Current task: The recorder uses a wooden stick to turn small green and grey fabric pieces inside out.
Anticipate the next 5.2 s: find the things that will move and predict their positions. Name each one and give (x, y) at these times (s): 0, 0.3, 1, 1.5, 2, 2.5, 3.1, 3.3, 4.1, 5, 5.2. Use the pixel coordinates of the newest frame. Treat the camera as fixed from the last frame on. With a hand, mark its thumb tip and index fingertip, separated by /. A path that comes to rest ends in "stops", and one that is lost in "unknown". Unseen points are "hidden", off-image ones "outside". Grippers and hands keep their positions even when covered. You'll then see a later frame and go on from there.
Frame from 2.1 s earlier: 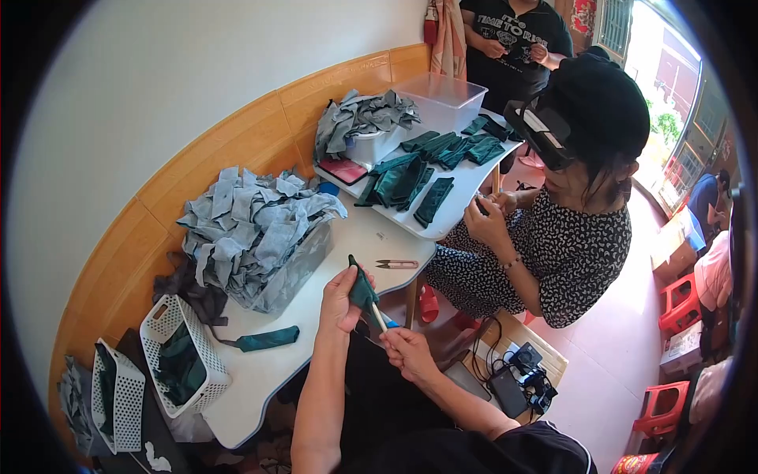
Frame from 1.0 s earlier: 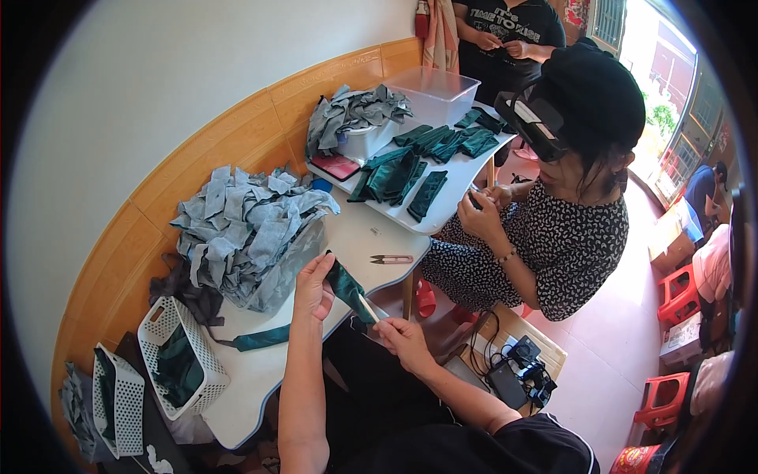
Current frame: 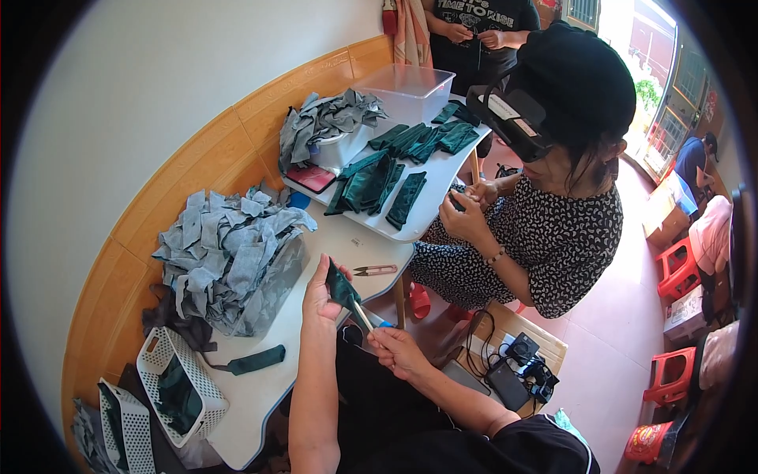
wooden stick: (364, 316) (352, 316) (352, 323) (372, 302) (411, 254) (402, 260) (397, 267) (359, 310) (253, 365) (272, 398) (275, 399)
dark green fabric strip: (341, 288) (339, 284) (322, 285) (340, 308) (345, 290) (337, 281) (335, 307) (242, 368) (185, 416) hidden hidden
dark green fabric strip: (257, 360) (257, 360) (257, 360) (257, 360) (257, 360) (257, 360) (257, 360) (257, 360) (253, 373) (251, 400) (246, 400)
left hand: (320, 268)/(326, 275) (316, 267)/(324, 274) (297, 274)/(303, 273) (305, 299)/(301, 291) (290, 301)/(294, 298) (288, 303)/(284, 296) (294, 329)/(283, 318) (217, 379)/(200, 363) (247, 432)/(248, 426) (231, 408)/(232, 401) (228, 408)/(228, 401)
right hand: (372, 342)/(366, 351) (360, 343)/(354, 352) (367, 366)/(371, 374) (358, 340)/(357, 335) (381, 299)/(384, 296) (374, 283)/(377, 286) (375, 313)/(375, 314) (358, 355)/(354, 355) (283, 380)/(278, 366) (312, 409)/(301, 403) (315, 408)/(306, 401)

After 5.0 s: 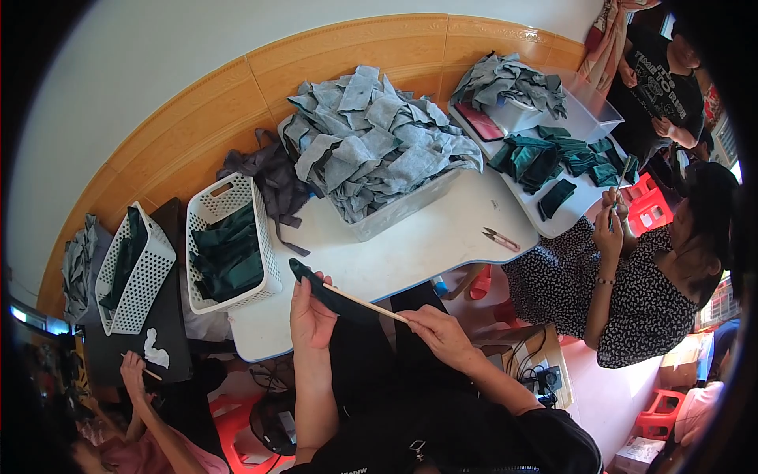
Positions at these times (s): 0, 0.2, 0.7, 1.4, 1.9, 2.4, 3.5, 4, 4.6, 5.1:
wooden stick: (367, 305) (367, 307) (368, 304) (381, 314) (382, 322) (377, 327) (370, 330) (370, 315) (368, 329) (362, 321)
dark green fabric strip: (330, 295) (326, 293) (319, 292) (347, 306) (339, 316) (341, 312) (338, 311) (335, 304) (333, 311) (325, 309)
left hand: (300, 294)/(303, 286) (297, 293)/(300, 285) (293, 293)/(296, 286) (332, 302)/(333, 296) (340, 303)/(338, 288) (334, 300)/(332, 290) (319, 299)/(322, 290) (314, 296)/(319, 286) (321, 302)/(324, 294) (311, 297)/(316, 287)
right hand: (406, 334)/(397, 323) (408, 334)/(399, 324) (407, 334)/(399, 323) (395, 334)/(384, 331) (399, 344)/(389, 340) (392, 348)/(381, 347) (380, 355)/(369, 358) (381, 337)/(373, 334) (379, 354)/(368, 358) (375, 348)/(365, 352)

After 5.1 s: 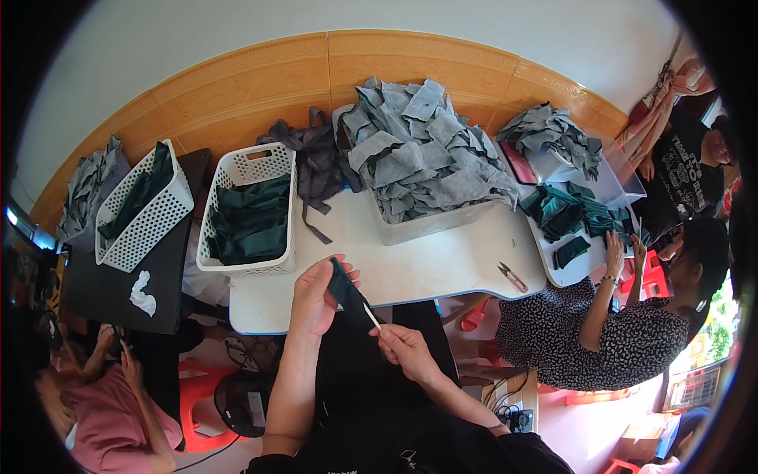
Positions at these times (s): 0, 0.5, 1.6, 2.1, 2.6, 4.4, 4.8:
wooden stick: (372, 316) (372, 327) (372, 324) (366, 320) (372, 317) (349, 324) (351, 326)
dark green fabric strip: (348, 294) (347, 300) (347, 297) (341, 293) (343, 294) (323, 310) (328, 311)
left hand: (332, 280)/(338, 272) (330, 284)/(337, 277) (333, 281)/(340, 279) (321, 271)/(333, 268) (325, 273)/(332, 269) (302, 292)/(311, 288) (315, 298)/(325, 295)
right hand: (378, 346)/(366, 348) (376, 354)/(365, 354) (375, 349)/(366, 346) (371, 347)/(359, 349) (381, 346)/(369, 349) (359, 352)/(346, 355) (361, 351)/(346, 356)

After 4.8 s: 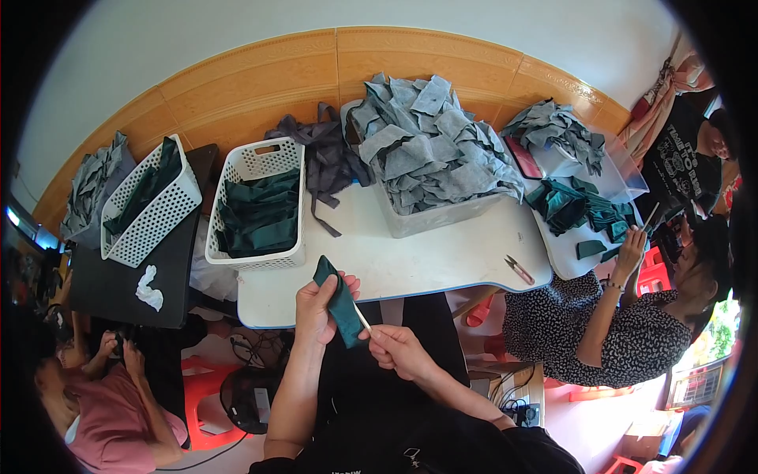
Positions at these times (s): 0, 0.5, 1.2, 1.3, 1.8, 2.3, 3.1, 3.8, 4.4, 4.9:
wooden stick: (362, 318) (361, 316) (364, 315) (361, 316) (365, 320) (363, 314) (373, 303) (372, 307) (371, 319) (380, 308)
dark green fabric strip: (340, 302) (336, 303) (341, 300) (340, 301) (343, 301) (340, 297) (349, 288) (348, 288) (349, 303) (356, 296)
left hand: (327, 289)/(336, 286) (308, 281)/(310, 273) (316, 281)/(317, 269) (317, 278)/(318, 269) (333, 289)/(335, 286) (314, 271)/(323, 272) (320, 268)/(329, 268) (317, 267)/(327, 259) (332, 286)/(339, 283) (323, 273)/(332, 269)
right hand: (372, 342)/(357, 347) (372, 344)/(359, 349) (371, 341)/(358, 345) (370, 342)/(357, 346) (374, 343)/(361, 346) (371, 344)/(360, 344) (380, 326)/(373, 318) (377, 334)/(370, 326) (377, 342)/(366, 340) (387, 333)/(383, 322)

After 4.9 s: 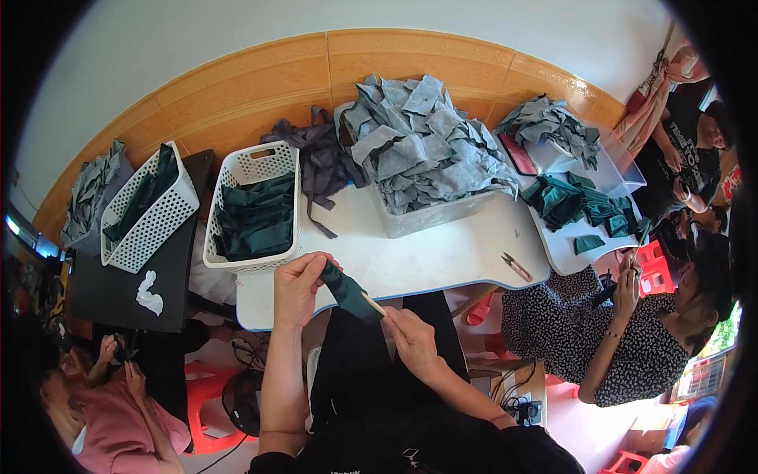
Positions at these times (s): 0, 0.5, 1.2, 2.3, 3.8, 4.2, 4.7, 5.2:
wooden stick: (375, 306) (407, 284) (414, 248) (314, 184) (378, 243) stops
dark green fabric strip: (351, 295) (312, 281) (343, 279) (247, 243) (254, 231) hidden hidden hidden
grey fabric strip with green inside: hidden hidden hidden hidden (428, 131) (343, 266) (337, 310) (342, 314)
left hand: (318, 272)/(326, 268) (275, 262)/(279, 259) (288, 284)/(287, 273) (212, 269)/(207, 255) (358, 350)/(366, 338) (319, 291)/(351, 288) (313, 322)/(321, 317) (328, 315)/(328, 310)
right hand: (383, 331)/(379, 320) (394, 325)/(394, 308) (387, 295)/(394, 291) (299, 252)/(302, 254) (417, 144)/(415, 136) (365, 271)/(363, 263) (352, 331)/(357, 311) (352, 319)/(346, 324)

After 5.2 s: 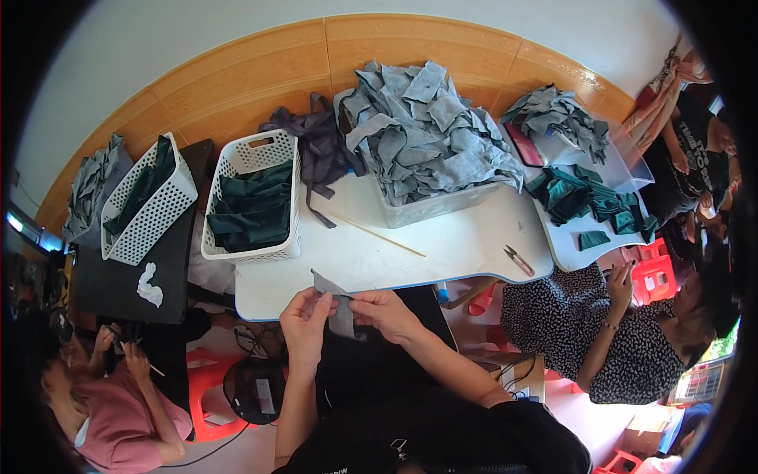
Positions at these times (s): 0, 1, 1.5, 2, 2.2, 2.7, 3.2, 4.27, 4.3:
grey fabric strip with green inside: (338, 307) (374, 302) (356, 308) (358, 308) (362, 310) (364, 321) (354, 305) (341, 323) (339, 321)
left hand: (323, 308)/(324, 302) (365, 322)/(368, 322) (352, 325)/(354, 322) (357, 323)/(361, 325) (353, 317)/(360, 320) (364, 324)/(367, 320) (353, 317)/(348, 313) (320, 324)/(321, 318) (311, 319)/(312, 315)
right hand: (347, 312)/(342, 317) (368, 327)/(370, 326) (368, 322)/(364, 314) (360, 315)/(357, 310) (362, 319)/(356, 310) (359, 328)/(345, 318) (357, 317)/(351, 309) (387, 322)/(365, 313) (393, 326)/(371, 304)

